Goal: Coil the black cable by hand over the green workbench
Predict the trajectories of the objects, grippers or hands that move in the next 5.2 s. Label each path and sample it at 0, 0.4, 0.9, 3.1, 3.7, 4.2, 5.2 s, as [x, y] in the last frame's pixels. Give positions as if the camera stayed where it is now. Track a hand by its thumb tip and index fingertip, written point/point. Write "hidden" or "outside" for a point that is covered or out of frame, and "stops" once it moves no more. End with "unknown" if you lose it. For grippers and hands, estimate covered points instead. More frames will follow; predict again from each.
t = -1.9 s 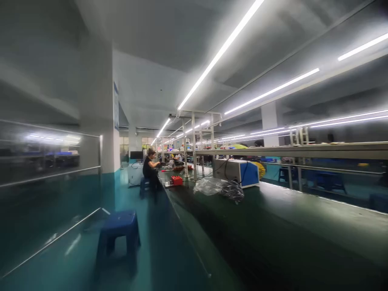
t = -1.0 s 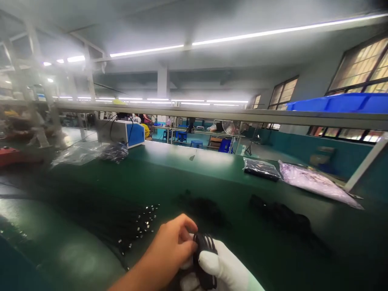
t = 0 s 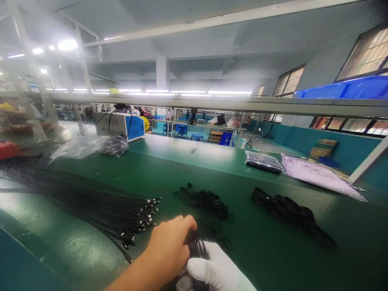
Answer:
black cable: [198, 255] [202, 252] [197, 265] [219, 234] [207, 245] [219, 245] [218, 244]
right hand: [189, 263]/[186, 259] [194, 249]/[185, 247] [194, 262]/[184, 257] [205, 255]/[200, 229] [197, 258]/[194, 237] [221, 261]/[205, 232] [223, 250]/[203, 224]

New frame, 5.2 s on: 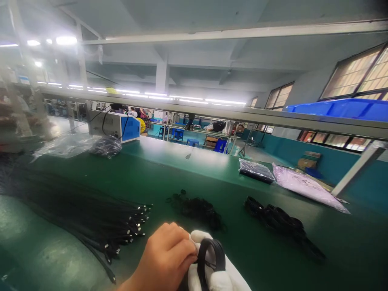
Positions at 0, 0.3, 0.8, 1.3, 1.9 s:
black cable: [210, 260] [194, 254] [192, 259] [191, 258] [187, 260]
left hand: [188, 245]/[192, 256] [194, 256]/[190, 244] [178, 248]/[195, 229] [193, 262]/[181, 264] [171, 247]/[187, 244]
right hand: [216, 268]/[196, 237] [185, 265]/[187, 234] [201, 280]/[183, 237] outside/[181, 251] [186, 290]/[176, 244]

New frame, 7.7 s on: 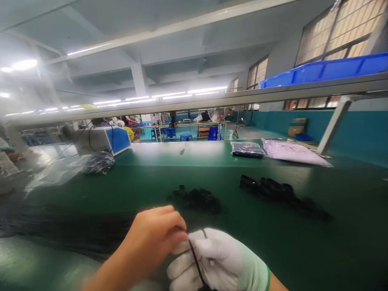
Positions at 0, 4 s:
black cable: [196, 260] [193, 245]
left hand: [182, 235]/[181, 242] [176, 262]/[174, 278]
right hand: [200, 243]/[179, 252] [186, 230]/[179, 222]

